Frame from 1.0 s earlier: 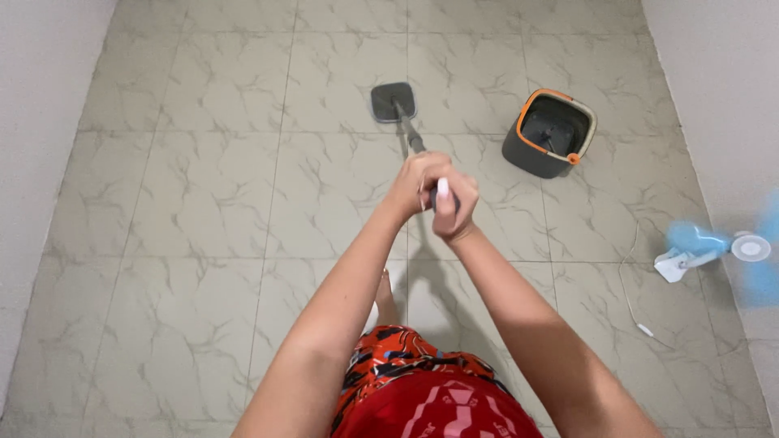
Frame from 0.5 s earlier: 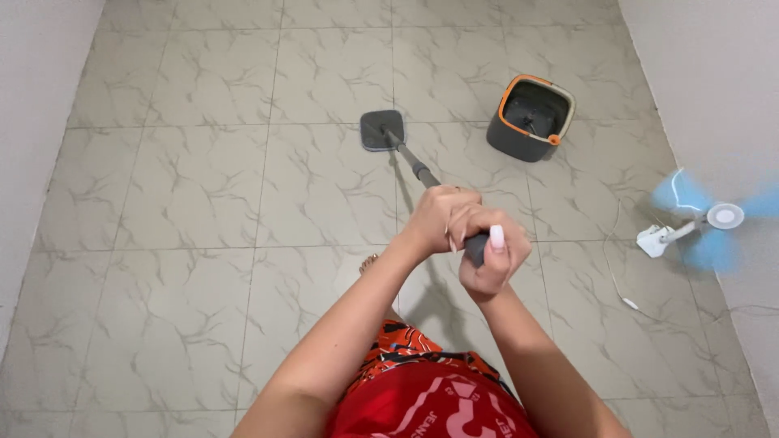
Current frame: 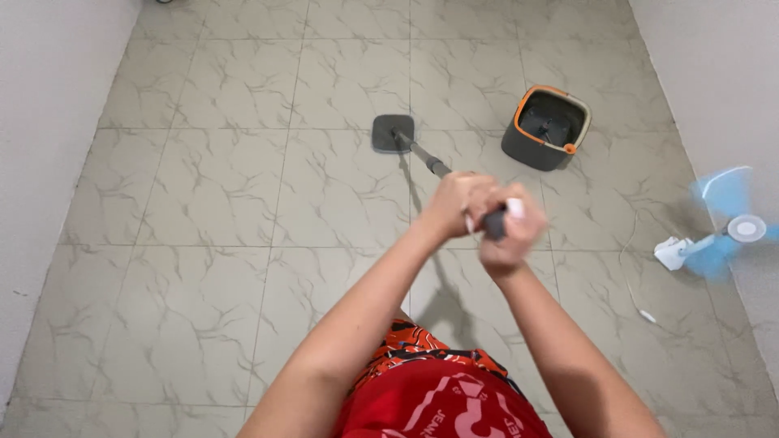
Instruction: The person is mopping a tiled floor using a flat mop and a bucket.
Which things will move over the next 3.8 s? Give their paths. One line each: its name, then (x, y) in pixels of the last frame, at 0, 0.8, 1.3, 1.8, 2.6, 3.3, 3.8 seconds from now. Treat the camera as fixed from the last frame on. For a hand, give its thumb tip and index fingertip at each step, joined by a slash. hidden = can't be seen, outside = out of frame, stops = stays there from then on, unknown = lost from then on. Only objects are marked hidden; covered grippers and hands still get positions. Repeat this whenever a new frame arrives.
gray flat mop: (427, 158) (403, 121) (391, 82) (368, 49) (361, 11) outside outside
left hand: (498, 211)/(486, 199) (449, 170)/(443, 162) (429, 142)/(419, 142) (408, 101)/(403, 100) (406, 75)/(395, 76) (408, 29)/(407, 15) (398, 45)/(392, 42)
right hand: (510, 213)/(492, 210) (453, 161)/(440, 165) (414, 136)/(410, 148) (391, 79)/(384, 97) (384, 41)/(375, 57) outside (387, 10)/(376, 24)

